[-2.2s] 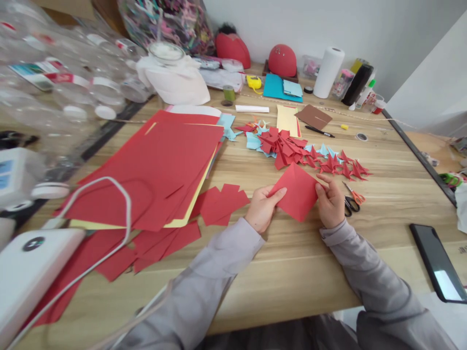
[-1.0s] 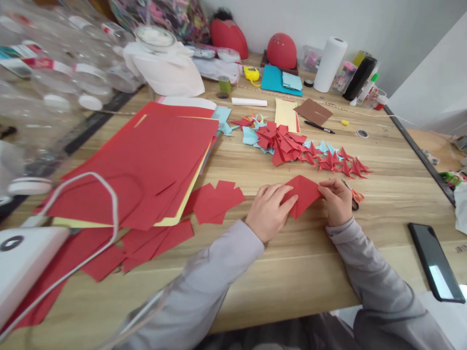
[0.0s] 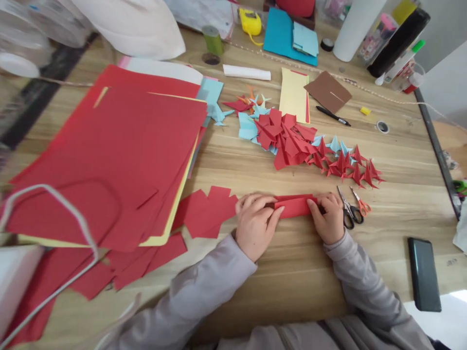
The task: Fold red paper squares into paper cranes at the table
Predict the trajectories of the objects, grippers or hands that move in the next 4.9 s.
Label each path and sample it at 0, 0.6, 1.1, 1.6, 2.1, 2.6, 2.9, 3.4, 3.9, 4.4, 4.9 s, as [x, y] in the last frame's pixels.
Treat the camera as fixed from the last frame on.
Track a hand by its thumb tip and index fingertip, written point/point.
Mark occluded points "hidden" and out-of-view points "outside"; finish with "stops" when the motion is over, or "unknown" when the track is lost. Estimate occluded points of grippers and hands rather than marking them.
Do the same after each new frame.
left hand: [282, 208]/[278, 220] [281, 220]/[283, 212] [304, 249]/[299, 218] unknown
right hand: [309, 201]/[312, 208] [310, 207]/[312, 213] [312, 208]/[313, 210] [313, 210]/[315, 206] [312, 209]/[315, 205] [312, 209]/[315, 205] [312, 208]/[315, 208] [312, 207]/[314, 208] [303, 218]/[301, 217] [294, 227]/[293, 219] [308, 218]/[302, 219]

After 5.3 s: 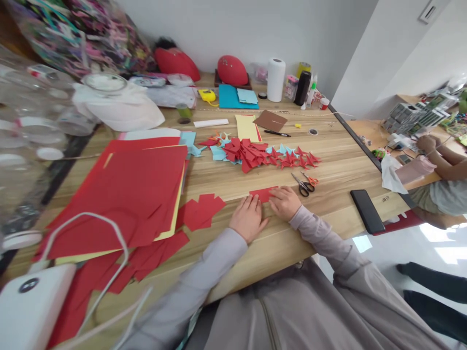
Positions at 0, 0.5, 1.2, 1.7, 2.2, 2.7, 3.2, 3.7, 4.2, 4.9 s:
red paper square: [264, 194] [264, 195] [263, 196] [261, 192] [255, 193] [261, 189] [261, 186] [259, 186] [262, 187] [260, 183]
left hand: [269, 217]/[263, 201] [265, 216]/[261, 203] [254, 206]/[257, 205] [260, 197]/[260, 197] [242, 197]/[242, 199] [258, 194]/[263, 192] [249, 191]/[256, 191] [250, 193]/[258, 190] [261, 194]/[263, 193] [248, 190]/[252, 188]
right hand: [271, 200]/[270, 201] [273, 204]/[269, 204] [269, 203]/[267, 200] [262, 197]/[260, 197] [267, 195]/[263, 196] [265, 192]/[260, 192] [275, 186]/[270, 189] [268, 191]/[263, 189] [266, 193]/[260, 195] [274, 185]/[270, 187]

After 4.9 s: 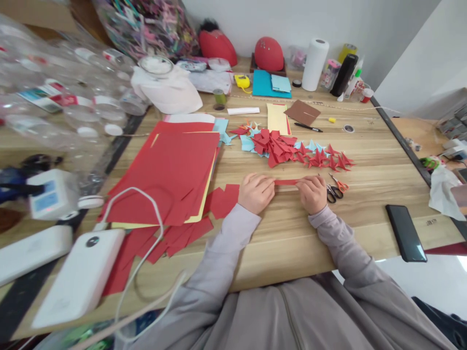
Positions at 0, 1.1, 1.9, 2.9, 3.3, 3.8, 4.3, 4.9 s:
left hand: [274, 187]/[277, 186] [280, 192]/[286, 192] [283, 193]/[288, 193] [281, 186]/[273, 169] [278, 184]/[268, 167] [285, 193]/[287, 186] [287, 191]/[285, 195] [286, 190]/[281, 194]
right hand: [300, 186]/[295, 187] [291, 192]/[286, 193] [291, 192]/[287, 192] [296, 185]/[294, 186] [297, 186]/[294, 179] [295, 191]/[293, 188] [291, 191]/[295, 192] [291, 190]/[295, 185]

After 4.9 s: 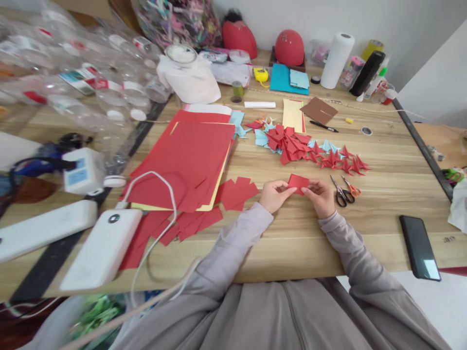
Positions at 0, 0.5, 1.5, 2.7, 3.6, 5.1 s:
red paper square: [298, 184] [301, 185] [301, 192] [299, 198] stops
left hand: [297, 189]/[291, 193] [297, 194]/[302, 193] [297, 190]/[292, 188] [298, 190]/[292, 186] [298, 191]/[296, 189] [300, 194]/[291, 193]
right hand: [302, 189]/[306, 185] [303, 189]/[307, 190] [304, 189]/[304, 189] [301, 191]/[302, 192] [299, 193]/[303, 191] [300, 195]/[302, 197]

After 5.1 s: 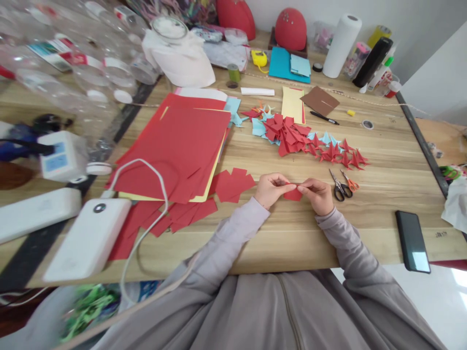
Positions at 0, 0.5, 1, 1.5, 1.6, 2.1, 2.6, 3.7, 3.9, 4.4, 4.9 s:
red paper square: [293, 193] [294, 189] [295, 189] [297, 188] [297, 188] [295, 187] [295, 187] [305, 193] [312, 186] [302, 192] [299, 196]
left hand: [298, 187]/[289, 186] [293, 176]/[289, 183] [298, 183]/[292, 186] [301, 185]/[294, 187] [301, 184]/[293, 188] [293, 177]/[293, 178] [293, 178]/[292, 183] [299, 191]/[300, 193] [296, 189]/[295, 192] [300, 188]/[300, 190] [298, 188]/[300, 190]
right hand: [298, 188]/[300, 191] [300, 185]/[303, 188] [300, 183]/[303, 187] [302, 182]/[305, 187] [302, 182]/[305, 186] [302, 182]/[304, 186] [302, 182]/[304, 186] [306, 177]/[308, 184] [317, 172]/[318, 181] [304, 179]/[304, 187] [298, 183]/[302, 188]

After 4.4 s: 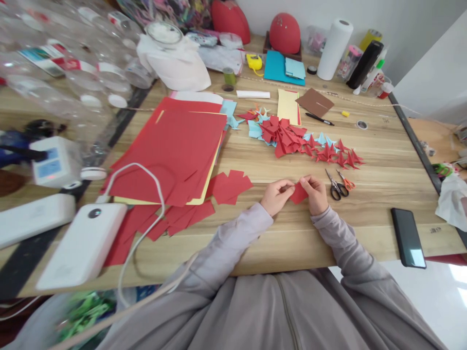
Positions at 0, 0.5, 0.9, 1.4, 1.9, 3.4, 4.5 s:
red paper square: [298, 193] [296, 196] [300, 193] [300, 190] [287, 191] [299, 190] [290, 191]
left hand: [297, 188]/[296, 190] [294, 188]/[297, 190] [294, 189]/[296, 191] [291, 187]/[292, 188] [291, 181]/[289, 184] [296, 186]/[293, 190] [291, 181]/[289, 183]
right hand: [301, 179]/[300, 187] [294, 183]/[298, 188] [301, 178]/[303, 184] [303, 178]/[304, 181] [291, 188]/[293, 189] [302, 179]/[303, 182] [297, 186]/[299, 189]

